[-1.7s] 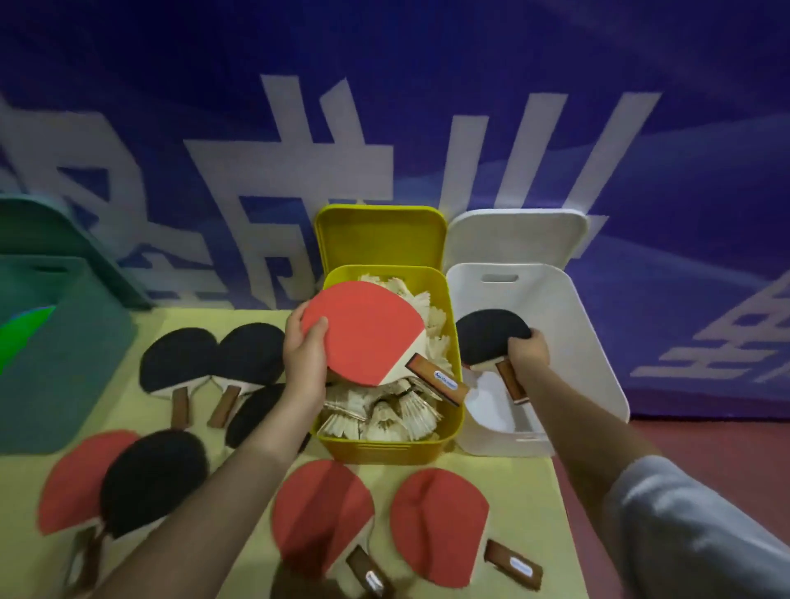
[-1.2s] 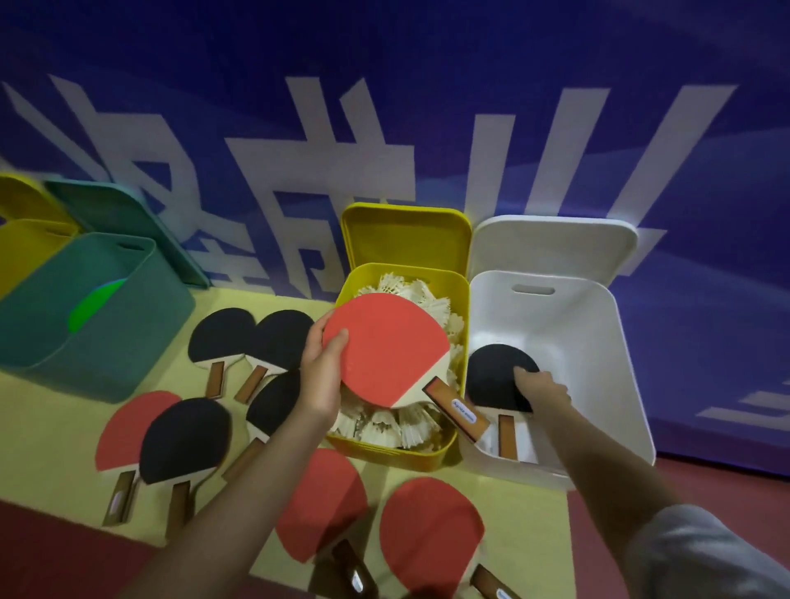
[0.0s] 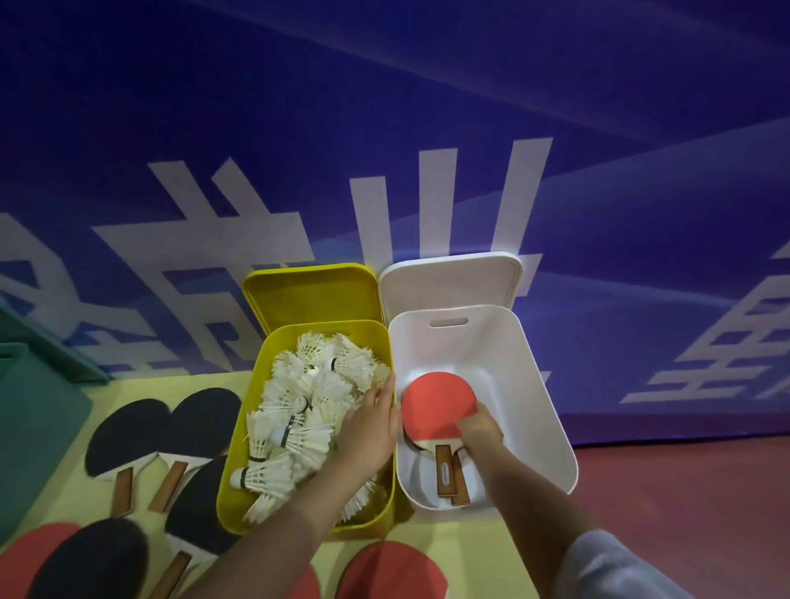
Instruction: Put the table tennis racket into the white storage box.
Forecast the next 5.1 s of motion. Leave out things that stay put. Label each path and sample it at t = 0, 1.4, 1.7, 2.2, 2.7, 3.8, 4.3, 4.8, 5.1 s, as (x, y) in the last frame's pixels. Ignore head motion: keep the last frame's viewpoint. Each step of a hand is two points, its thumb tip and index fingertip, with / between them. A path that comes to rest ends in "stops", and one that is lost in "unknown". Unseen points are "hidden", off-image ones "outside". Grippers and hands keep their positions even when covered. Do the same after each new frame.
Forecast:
red table tennis paddle: (439, 413) (429, 442) (429, 442) (429, 442) (429, 442) (429, 442) hidden hidden hidden
red table tennis paddle: (393, 576) outside outside outside outside (446, 401) (441, 416) (404, 454) (404, 454)
red table tennis paddle: (305, 585) (291, 592) (289, 591) (283, 589) outside (294, 432) (318, 420) (372, 401) (436, 368)
left hand: (398, 401)/(390, 369) outside/(225, 598) outside outside/(214, 587) outside/(129, 578) (228, 427)/(221, 407) (261, 409)/(250, 389) (322, 373)/(319, 348) (263, 360)/(266, 338)
right hand: (459, 414)/(465, 412) outside/(443, 585) outside/(447, 568) outside outside (468, 403)/(473, 389) (456, 428)/(478, 423) (385, 399)/(401, 373) (450, 369)/(463, 352)

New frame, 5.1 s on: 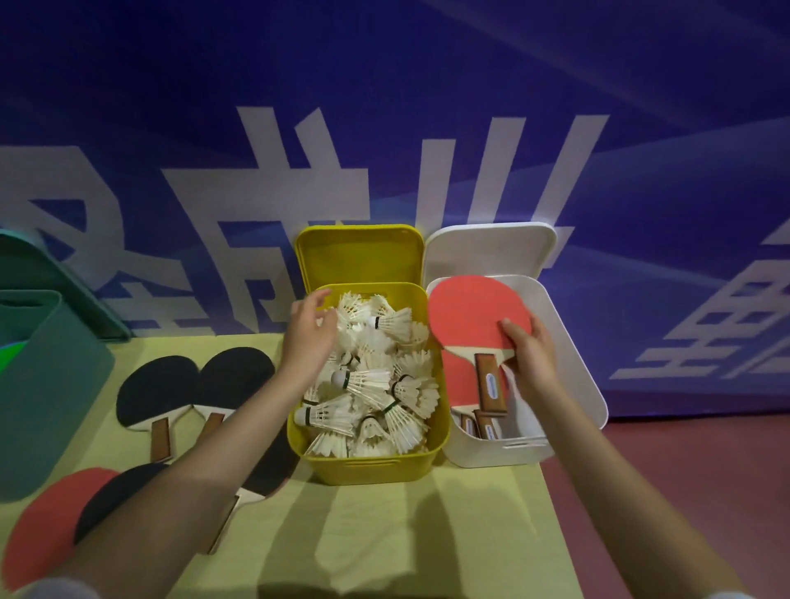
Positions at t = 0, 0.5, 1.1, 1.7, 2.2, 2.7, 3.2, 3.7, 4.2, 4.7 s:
red table tennis paddle: (480, 324) (473, 355) (469, 371) (463, 379) (463, 379) (463, 379) (463, 379) (463, 379) (463, 379) hidden
black table tennis paddle: (269, 469) (269, 469) (269, 469) (269, 469) (250, 455) (217, 449) (189, 447) (254, 351) (504, 331) (476, 361)
black table tennis paddle: (117, 497) (117, 497) (117, 497) (117, 497) (134, 528) (138, 532) (119, 515) (156, 425) (318, 360) (373, 364)
left hand: (330, 307)/(330, 287) (325, 356)/(302, 333) (320, 355)/(300, 335) (189, 426)/(196, 424) (141, 496)/(128, 477) (119, 509)/(112, 484) (107, 470)/(118, 446) (128, 377)/(132, 358) (279, 319)/(281, 302) (330, 331)/(324, 315)
right hand: (499, 322)/(507, 310) (487, 354)/(494, 346) (484, 376)/(505, 355) (242, 395)/(230, 374) (254, 468)/(293, 448) (220, 471)/(258, 427) (203, 447)/(232, 400) (280, 353)/(306, 315) (540, 328)/(558, 310) (497, 368)/(496, 352)

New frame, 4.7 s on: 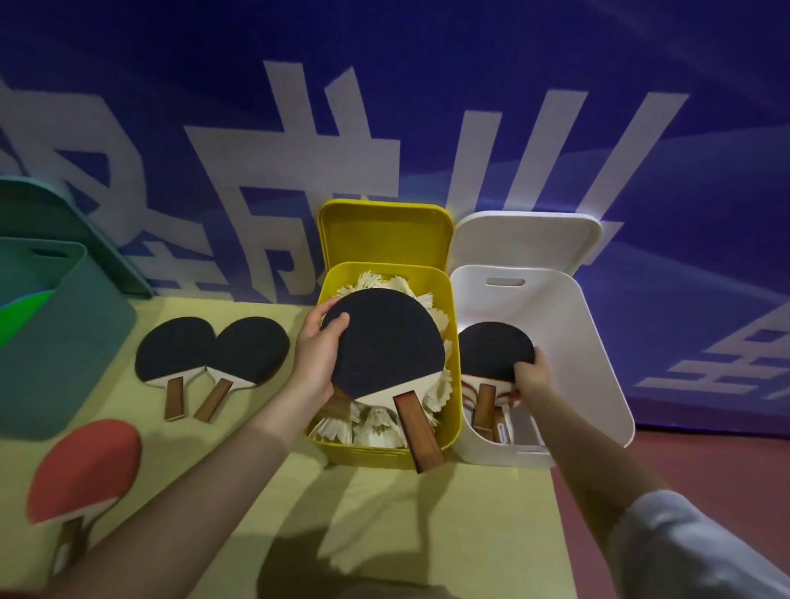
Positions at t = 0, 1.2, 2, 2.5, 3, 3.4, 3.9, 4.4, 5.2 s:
black table tennis paddle: (386, 352) (494, 359) (483, 374) (483, 374) (483, 374) (483, 374) (483, 374) (483, 374) hidden
red table tennis paddle: (84, 475) (84, 475) (84, 475) (93, 472) (101, 472) (101, 481) (161, 356) (340, 343) (407, 354)
black table tennis paddle: (247, 354) (247, 354) (247, 354) (247, 354) (233, 354) (204, 347) (199, 309) (505, 336) (499, 366)
left hand: (345, 313)/(340, 296) (317, 362)/(325, 345) (236, 377)/(243, 358) (85, 471)/(55, 449) (84, 484)/(43, 451) (70, 475)/(33, 458) (96, 346)/(101, 331) (292, 307)/(291, 287) (361, 320)/(358, 296)
right hand: (517, 367)/(517, 350) (518, 347)/(529, 340) (331, 361)/(325, 337) (209, 405)/(214, 389) (228, 367)/(262, 370) (215, 362)/(242, 355) (277, 308)/(281, 291) (569, 346)/(575, 333) (514, 332)/(522, 328)

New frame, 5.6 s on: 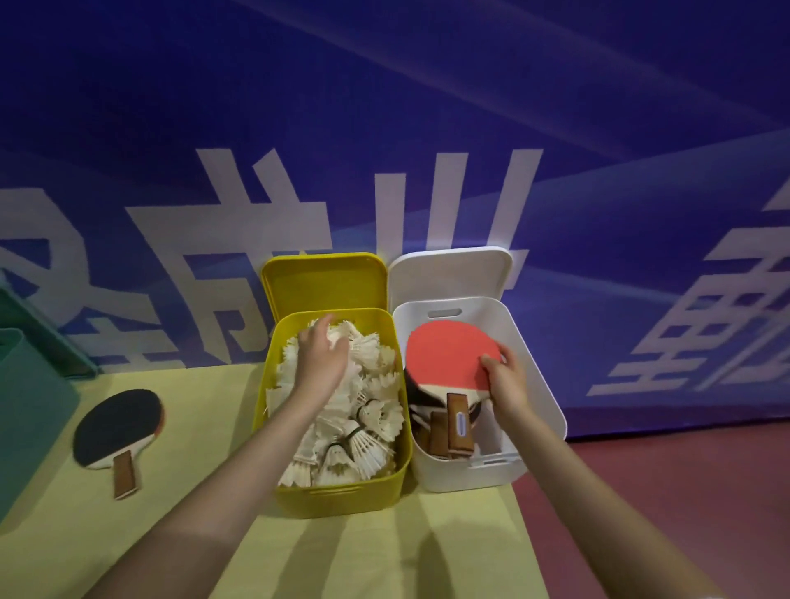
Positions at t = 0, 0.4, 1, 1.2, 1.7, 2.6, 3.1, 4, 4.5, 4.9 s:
red table tennis paddle: (453, 364) (448, 383) (476, 380) stops
black table tennis paddle: (118, 430) (118, 430) (118, 430) (118, 430) (120, 430) (152, 354) (400, 345) (447, 383) stops
left hand: (342, 333)/(333, 312) (276, 390)/(264, 372) (237, 406)/(236, 387) (154, 419)/(154, 404) (81, 432)/(81, 428) (89, 341)/(99, 326) (294, 388)/(303, 370) (346, 397)/(337, 371) (384, 372)/(385, 351) (407, 286)/(397, 267)
right hand: (482, 357)/(485, 343) (473, 378)/(479, 365) (387, 346)/(385, 329) (282, 352)/(272, 339) (148, 422)/(170, 408) (175, 342)/(189, 329) (422, 341)/(430, 326) (465, 383)/(479, 373) (451, 396)/(464, 387) (501, 262)/(516, 246)

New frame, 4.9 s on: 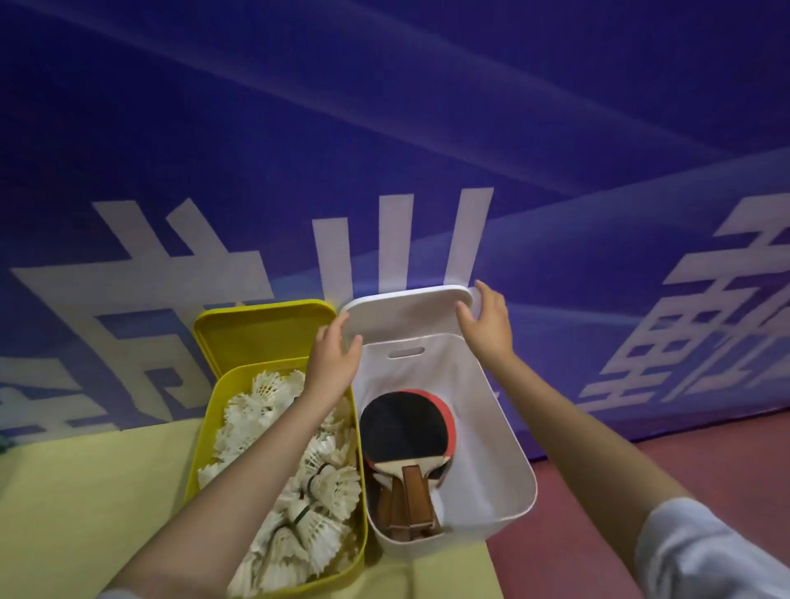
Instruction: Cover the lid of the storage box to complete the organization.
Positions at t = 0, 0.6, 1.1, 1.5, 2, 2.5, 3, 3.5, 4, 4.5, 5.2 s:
white storage box lid: (406, 315) (403, 307) (416, 346) (432, 416) (437, 426) (441, 426) (448, 428) (449, 426) (448, 430) (438, 428) (436, 435)
left hand: (359, 335)/(348, 313) (350, 280)/(352, 287) (342, 321)/(348, 326) (376, 469)/(365, 425) (410, 528)/(385, 486) (404, 509)/(382, 485) (398, 523)/(402, 498) (392, 490)/(377, 468) (395, 484)/(378, 448) (378, 391)/(359, 371) (360, 356)/(360, 347)
right hand: (459, 303)/(475, 283) (453, 269)/(452, 276) (498, 333)/(491, 341) (512, 451)/(526, 424) (499, 470)/(518, 432) (510, 465)/(520, 424) (520, 466)/(527, 423) (527, 471)/(532, 426) (515, 465)/(522, 419) (477, 396)/(483, 365) (458, 336)/(452, 337)

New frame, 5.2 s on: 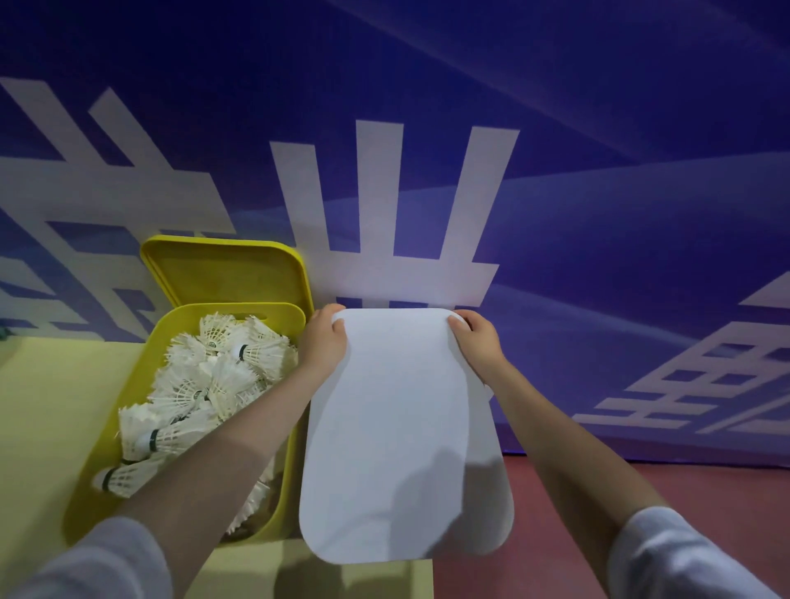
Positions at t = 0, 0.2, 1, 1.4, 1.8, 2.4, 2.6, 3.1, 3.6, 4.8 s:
white storage box lid: (402, 422) (401, 423) (406, 424) (404, 425) (403, 425) (385, 431) (377, 426) stops
yellow storage box lid: (230, 273) (230, 273) (230, 273) (230, 273) (230, 273) (230, 273) (230, 273) (230, 273) (222, 276) (188, 419)
left hand: (336, 318)/(341, 307) (335, 318)/(341, 308) (380, 318)/(374, 305) (376, 333)/(369, 315) (348, 438)/(337, 401) (341, 440)/(339, 400) (334, 442)/(338, 402) (205, 299)/(213, 274) (143, 244)/(157, 243) (65, 474)/(81, 421)
right hand: (454, 318)/(449, 316) (454, 317)/(449, 312) (458, 318)/(455, 324) (459, 336)/(462, 322) (468, 424)/(475, 393) (451, 435)/(460, 400) (443, 421)/(449, 390) (340, 340)/(360, 315) (264, 252)/(266, 255) (222, 477)/(260, 432)

